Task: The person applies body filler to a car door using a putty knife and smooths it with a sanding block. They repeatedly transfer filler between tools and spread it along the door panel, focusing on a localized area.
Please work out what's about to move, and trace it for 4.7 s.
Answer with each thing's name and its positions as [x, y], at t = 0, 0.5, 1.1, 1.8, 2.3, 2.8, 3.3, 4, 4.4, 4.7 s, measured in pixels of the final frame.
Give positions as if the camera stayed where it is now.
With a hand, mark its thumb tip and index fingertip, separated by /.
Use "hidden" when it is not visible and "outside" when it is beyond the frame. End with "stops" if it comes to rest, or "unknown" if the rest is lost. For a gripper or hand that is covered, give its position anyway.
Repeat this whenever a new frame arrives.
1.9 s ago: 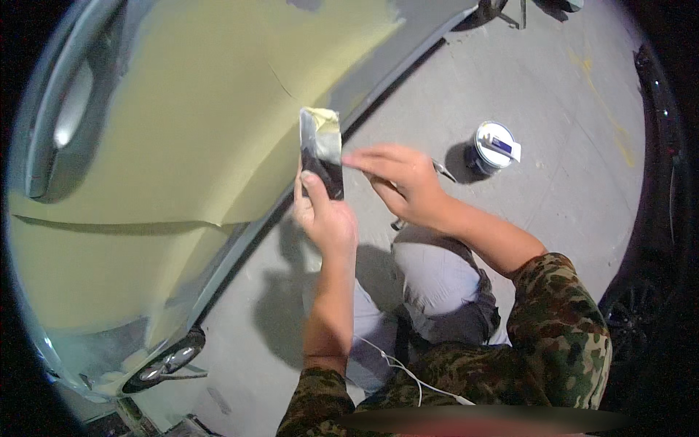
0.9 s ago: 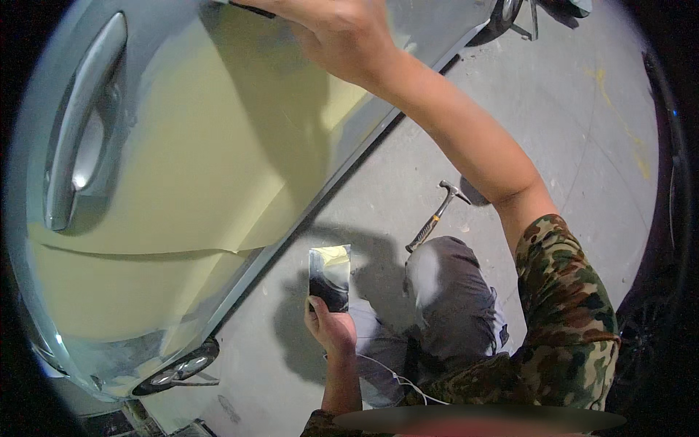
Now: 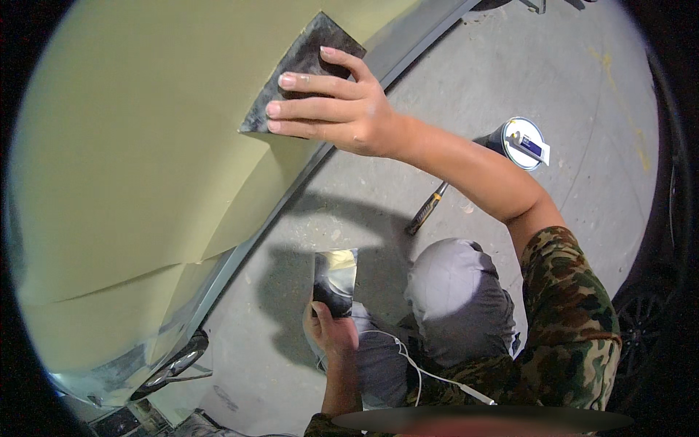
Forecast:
metal putty blade loaded with yellow filler: [334, 284] [340, 285] [338, 282] [340, 284] [344, 262] [370, 190] [385, 177] [303, 257] [320, 262] [332, 262]
dark mottled metal spreader: [305, 81] [334, 99] [316, 100] [291, 102] [374, 105] [430, 142] [430, 148] outside [356, 14] outside
left hand: [311, 307]/[321, 285] [314, 302]/[324, 286] [314, 299]/[324, 277] [315, 302]/[325, 282] [312, 277]/[324, 257] [329, 202]/[347, 169] [358, 199]/[372, 172] [279, 283]/[288, 257] [298, 284]/[303, 263] [305, 283]/[317, 261]
right hand: [305, 124]/[277, 130] [337, 136]/[317, 140] outside [289, 139]/[262, 149] [375, 132]/[353, 128] [457, 162]/[425, 103] [451, 181]/[434, 154] [333, 15]/outside [345, 48]/[321, 41] outside

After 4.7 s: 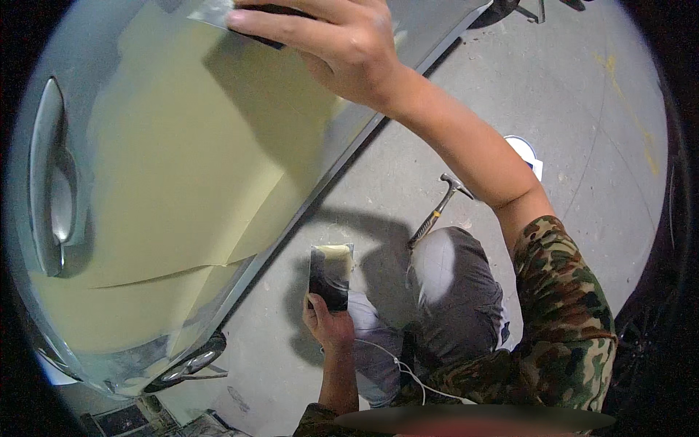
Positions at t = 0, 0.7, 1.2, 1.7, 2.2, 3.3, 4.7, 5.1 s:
metal putty blade loaded with yellow filler: [330, 279] [345, 275] [347, 278] [334, 265] [327, 244] [349, 253] [355, 254] [362, 251]
dark mottled metal spreader: [255, 15] [327, 96] [347, 116] [384, 58] [376, 39] [310, 26] [345, 19] [350, 88]
left hand: [305, 296]/[318, 277] [322, 289]/[335, 275] [324, 291]/[336, 284] [297, 286]/[314, 260] [285, 269]/[306, 227] [315, 266]/[329, 248] [326, 270]/[336, 249] [330, 262]/[346, 247]
right hand: [269, 36]/[243, 22] [325, 131]/[307, 136] [352, 150]/[333, 152] [396, 91]/[372, 77] [398, 69]/[373, 47] [309, 64]/[278, 63] [343, 49]/[319, 41] [347, 123]/[327, 124]

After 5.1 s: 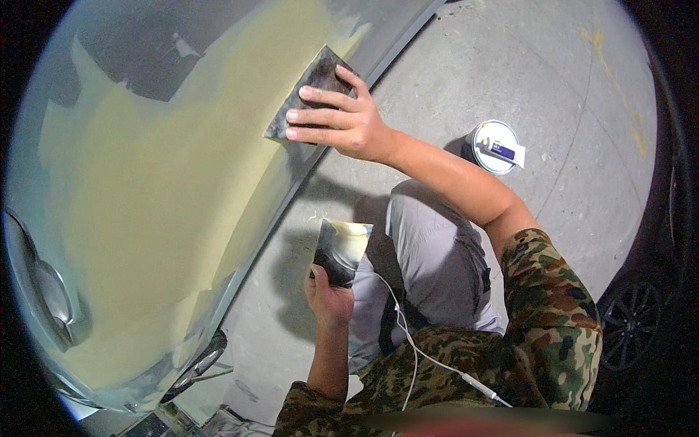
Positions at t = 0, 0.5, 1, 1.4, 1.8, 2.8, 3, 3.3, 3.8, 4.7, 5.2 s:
metal putty blade loaded with yellow filler: [341, 252] [344, 254] [346, 252] [348, 248] [348, 250] [354, 251] [356, 249] [357, 252] [357, 268] [347, 278] [350, 284]
dark mottled metal spreader: [313, 96] [340, 59] [337, 55] [304, 9] [340, 41] [331, 33] [340, 45] [333, 53] [310, 17] [319, 94] [237, 75]
left hand: [311, 265]/[325, 249] [312, 265]/[325, 248] [313, 263]/[330, 247] [316, 259]/[327, 241] [318, 259]/[327, 242] [326, 258]/[336, 240] [328, 256]/[343, 242] [327, 260]/[339, 244] [326, 279]/[336, 263] [321, 288]/[334, 274] [323, 296]/[334, 280]
right hand: [314, 131]/[293, 136] [337, 98]/[316, 98] [334, 85]/[313, 86] [312, 40]/[284, 43] [339, 72]/[318, 72] [333, 65]/[308, 71] [340, 75]/[317, 80] [334, 81]/[312, 84] [317, 52]/[291, 52] [320, 124]/[303, 128] [238, 66]/[209, 69]

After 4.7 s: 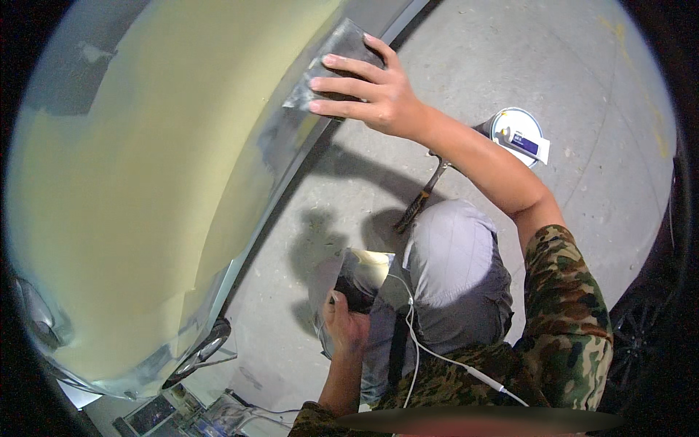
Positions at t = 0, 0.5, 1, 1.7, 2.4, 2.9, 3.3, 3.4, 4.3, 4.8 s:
metal putty blade loaded with yellow filler: [362, 280] [364, 285] [362, 292] [364, 290] [361, 297] [360, 294] [350, 285] [339, 269] [319, 252] [344, 253]
dark mottled metal spreader: [334, 70] [229, 37] [273, 85] [349, 94] [195, 67] [297, 98] [341, 133] [367, 138] [399, 225] [369, 262]
left hand: [333, 291]/[347, 274] [335, 299]/[347, 280] [335, 303]/[347, 286] [335, 303]/[347, 287] [334, 309]/[345, 294] [333, 306]/[342, 290] [321, 298]/[331, 276] [312, 290]/[322, 257] [291, 282]/[295, 244] [322, 283]/[328, 241]
right hand: [334, 106]/[314, 110] [231, 26]/[187, 29] [284, 107]/[257, 106] [350, 119]/[329, 124] [221, 72]/[186, 76] [302, 130]/[279, 140] [349, 153]/[328, 149] [372, 157]/[352, 132] [416, 238]/[387, 225] [396, 267]/[363, 274]

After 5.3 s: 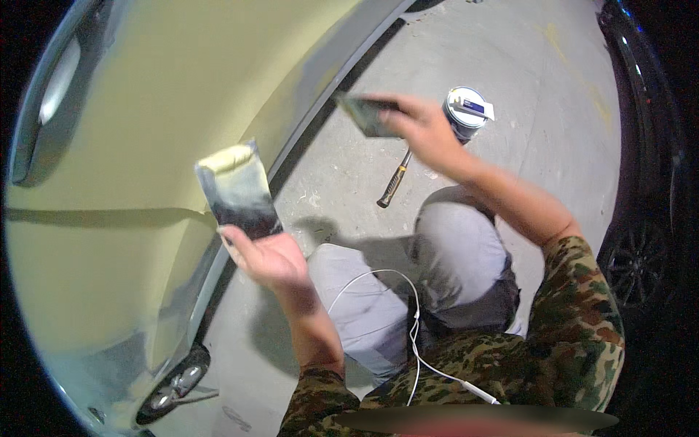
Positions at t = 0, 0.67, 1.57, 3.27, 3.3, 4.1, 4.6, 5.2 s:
metal putty blade loaded with yellow filler: [239, 192] [293, 224] [307, 232] [299, 263] [298, 261] [290, 260] [284, 275] [294, 221]
dark mottled metal spreader: [371, 115] [343, 77] [343, 53] [287, 157] [287, 159] [310, 106] [276, 165] [341, 176]
left hand: [219, 230]/[222, 199] [267, 239]/[280, 215] [286, 240]/[289, 224] [277, 272]/[282, 252] [277, 270]/[281, 250] [267, 270]/[272, 249] [261, 287]/[268, 262] [274, 239]/[279, 216]
right hand: [381, 120]/[360, 103] [348, 73]/[347, 64] [343, 57]/[344, 42] [286, 165]/[278, 150] [290, 166]/[284, 150] [307, 115]/[309, 98] [273, 178]/[264, 164] [335, 186]/[336, 170]

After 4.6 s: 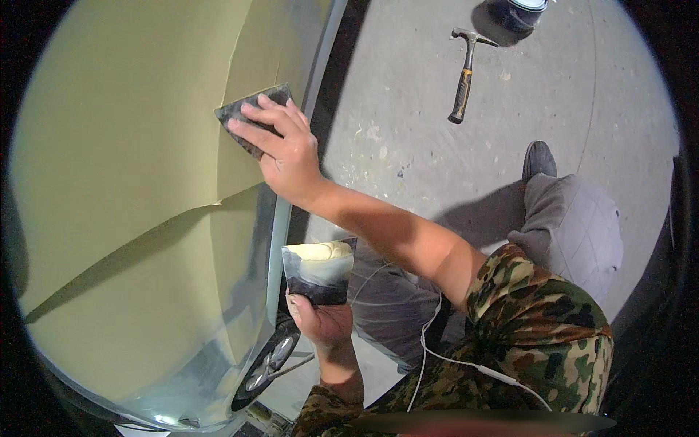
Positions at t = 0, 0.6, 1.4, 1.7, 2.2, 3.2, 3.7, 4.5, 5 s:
metal putty blade loaded with yellow filler: [318, 273] [307, 192] [252, 198] [279, 268] [282, 278] [284, 278] [283, 278] [283, 281] [278, 286]
dark mottled metal spreader: [257, 120] [364, 99] [344, 108] [298, 46] [304, 68] [271, 110] [290, 117] [278, 137] [272, 180]
left hand: [285, 300]/[293, 259] [278, 231]/[283, 191] [233, 237]/[238, 207] [262, 297]/[264, 269] [261, 306]/[263, 276] [261, 306]/[265, 275] [262, 308]/[266, 276] [263, 308]/[267, 277] [258, 313]/[262, 283]
right hand: [265, 140]/[232, 127] [360, 117]/[353, 93] [348, 118]/[334, 97] [301, 66]/[299, 41] [305, 81]/[299, 55] [272, 134]/[251, 119] [295, 135]/[284, 113] [277, 160]/[267, 132] [276, 197]/[262, 172]

